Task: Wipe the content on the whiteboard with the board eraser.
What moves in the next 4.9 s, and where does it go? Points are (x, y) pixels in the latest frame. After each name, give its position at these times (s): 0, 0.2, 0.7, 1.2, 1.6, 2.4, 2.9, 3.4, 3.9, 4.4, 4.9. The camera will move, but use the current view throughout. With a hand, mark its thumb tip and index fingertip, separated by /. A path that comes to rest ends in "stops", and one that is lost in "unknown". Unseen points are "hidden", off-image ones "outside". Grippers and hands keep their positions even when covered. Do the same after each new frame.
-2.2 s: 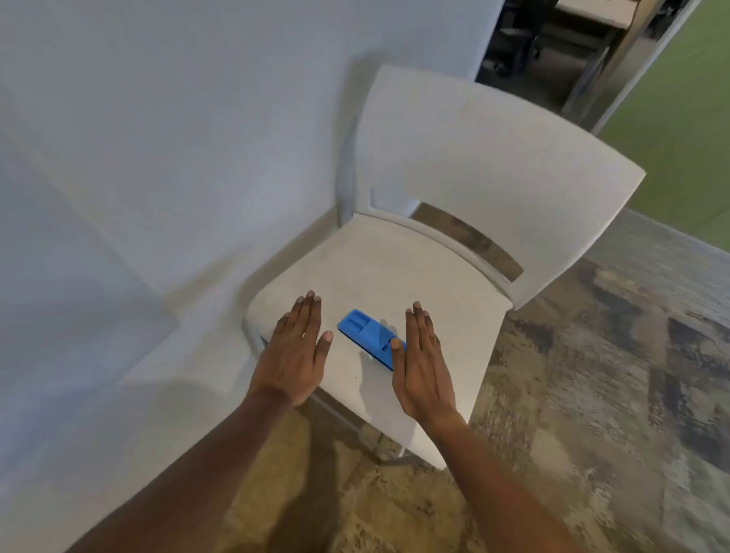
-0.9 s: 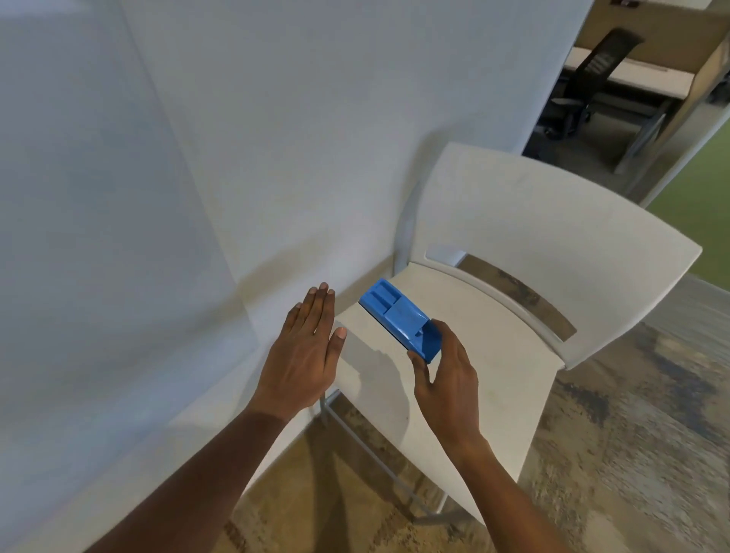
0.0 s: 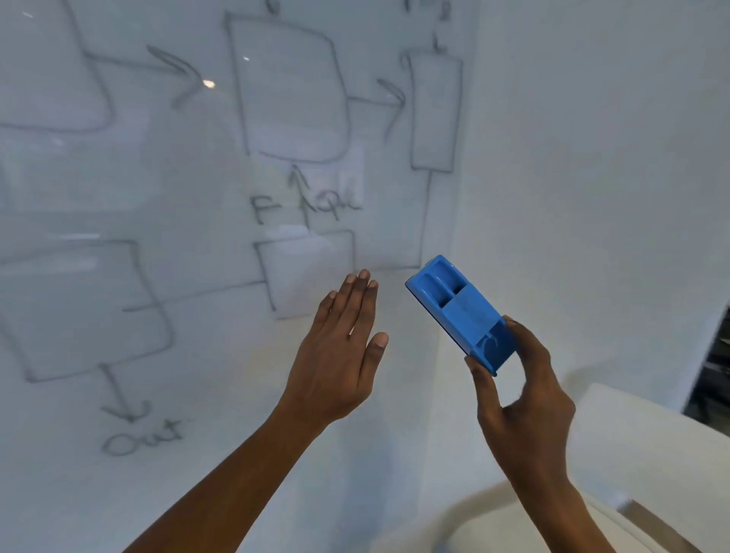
blue board eraser: (462, 315) (416, 269) (268, 175) (105, 110) (80, 99) (182, 40) outside outside outside outside outside
left hand: (376, 330)/(367, 282) (310, 290)/(298, 236) outside outside outside outside outside outside outside outside outside
right hand: (479, 359)/(514, 325) (433, 321)/(472, 278) (278, 245)/(326, 181) (127, 195)/(175, 117) (103, 183)/(135, 108) (162, 103)/(204, 45) (248, 31)/outside outside outside outside outside

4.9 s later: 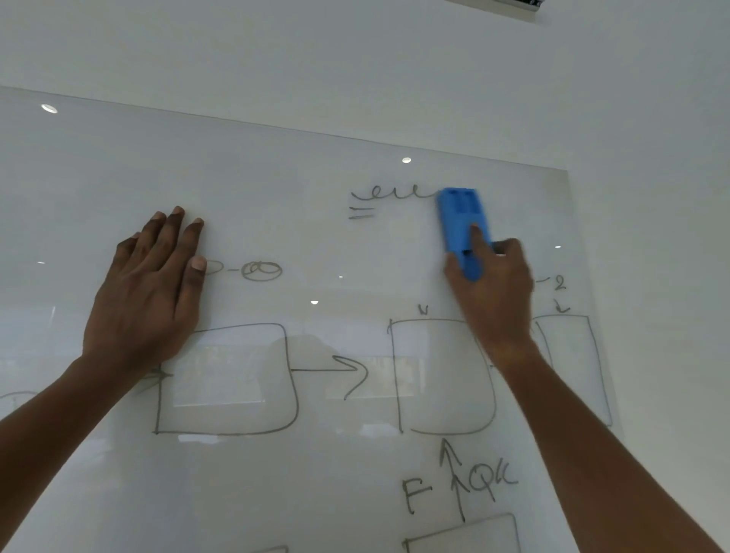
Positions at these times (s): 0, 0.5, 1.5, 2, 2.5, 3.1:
blue board eraser: (465, 233) (396, 222) (341, 221) (467, 237) (526, 270) (531, 289)
left hand: (193, 256)/(187, 219) (190, 259)/(185, 220) (189, 259)/(187, 220) (189, 257)/(184, 219) (186, 256)/(181, 215) (175, 262)/(176, 223)
right hand: (457, 252)/(485, 221) (393, 251)/(411, 210) (333, 250)/(353, 210) (431, 258)/(466, 229) (507, 290)/(543, 265) (516, 311)/(546, 280)

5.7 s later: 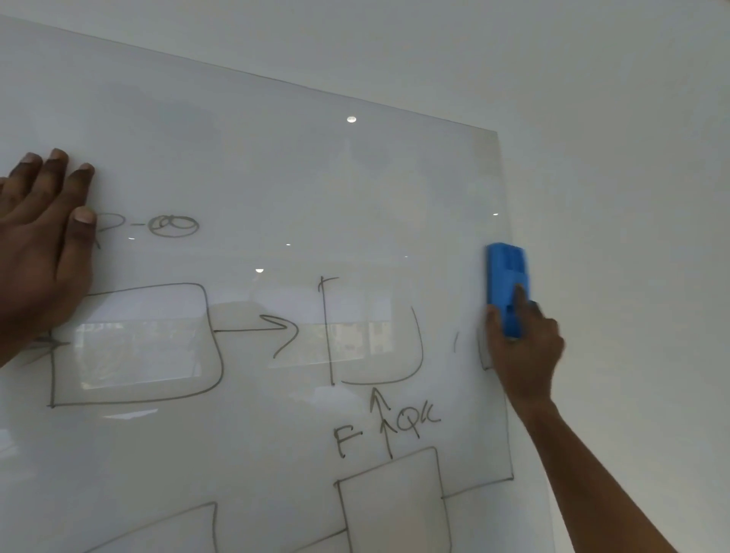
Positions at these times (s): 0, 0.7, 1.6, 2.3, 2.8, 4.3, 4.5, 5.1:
blue board eraser: (509, 290) (497, 314) (494, 351) (465, 341) (479, 344) (356, 338) (444, 315) (361, 351)
right hand: (484, 309)/(509, 286) (460, 334)/(489, 314) (477, 374)/(506, 352) (434, 375)/(464, 348) (460, 369)/(491, 346) (371, 363)/(388, 325) (409, 339)/(441, 315) (333, 391)/(361, 355)

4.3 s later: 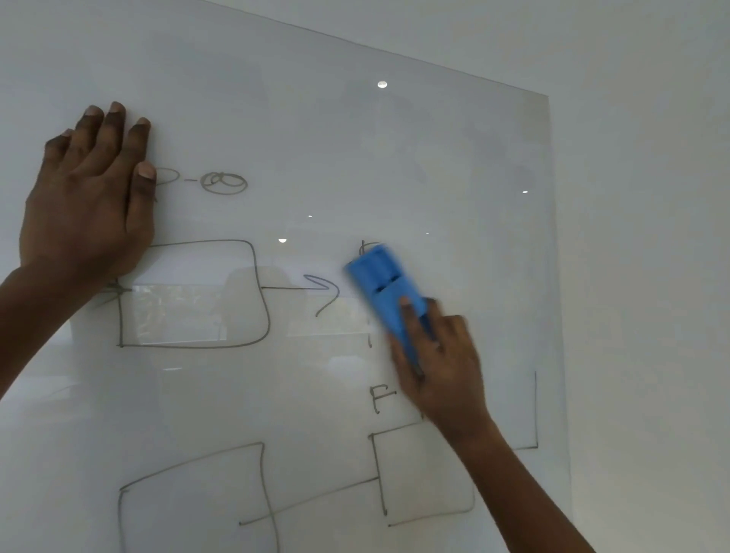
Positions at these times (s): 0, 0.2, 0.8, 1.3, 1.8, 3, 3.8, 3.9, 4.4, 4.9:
blue board eraser: (394, 302) (483, 284) (399, 315) (335, 266) (317, 252) (425, 241) (416, 239) (357, 258) (437, 287) (416, 287)
left hand: (130, 159)/(130, 102) (130, 156)/(128, 100) (133, 161)/(125, 113) (134, 157)/(123, 109) (133, 160)/(122, 113) (120, 203)/(105, 150) (126, 290)/(97, 233) (125, 290)/(96, 232) (128, 288)/(97, 232) (184, 316)/(142, 261)
right hand: (407, 327)/(427, 291) (445, 306)/(480, 284) (370, 351)/(399, 318) (331, 301)/(354, 260) (324, 286)/(344, 246) (407, 266)/(439, 242) (388, 245)/(432, 226) (337, 273)/(383, 238) (415, 290)/(459, 273) (393, 296)/(439, 270)

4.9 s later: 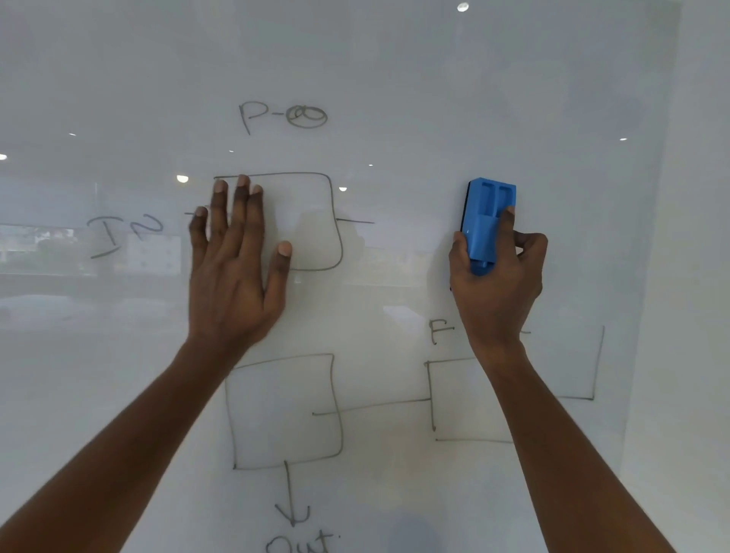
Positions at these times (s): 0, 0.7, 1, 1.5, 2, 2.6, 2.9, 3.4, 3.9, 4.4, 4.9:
blue board eraser: (486, 228) (531, 284) (425, 337) (411, 341) (418, 369) (429, 383) (592, 369) (582, 376) (530, 392) (561, 390) (579, 390)
left hand: (274, 239)/(240, 189) (321, 266)/(298, 217) (318, 269)/(296, 220) (320, 270)/(298, 220) (318, 271)/(297, 222) (322, 271)/(298, 220) (329, 272)/(299, 219) (312, 267)/(297, 219) stops
right hand: (461, 236)/(513, 212) (500, 284)/(555, 269) (414, 347)/(457, 312) (417, 349)/(453, 310) (408, 380)/(443, 342) (418, 394)/(453, 357) (563, 362)/(614, 364) (565, 373)/(617, 369) (529, 394)/(577, 375) (546, 396)/(594, 372) (575, 392)/(624, 379)

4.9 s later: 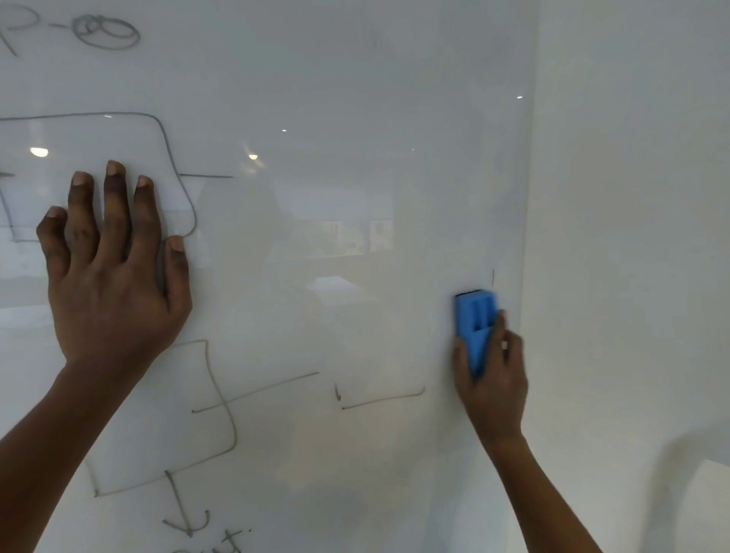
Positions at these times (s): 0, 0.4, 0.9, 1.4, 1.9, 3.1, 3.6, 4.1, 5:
blue board eraser: (476, 333) (462, 302) (518, 288) (408, 317) (452, 320) (447, 368) (255, 360) (334, 313) (336, 312)
left hand: (162, 239)/(127, 180) (167, 242)/(124, 177) (163, 240)/(119, 177) (162, 239)/(123, 179) (163, 239)/(124, 180) (157, 238)/(122, 181) (163, 239)/(123, 177) (147, 242)/(106, 180) (22, 348)/outside
right hand: (472, 335)/(513, 316) (463, 302)/(506, 280) (501, 286)/(542, 283) (396, 328)/(431, 287) (432, 317)/(473, 319) (424, 373)/(464, 367) (244, 373)/(285, 335) (317, 323)/(365, 298) (315, 321)/(363, 299)

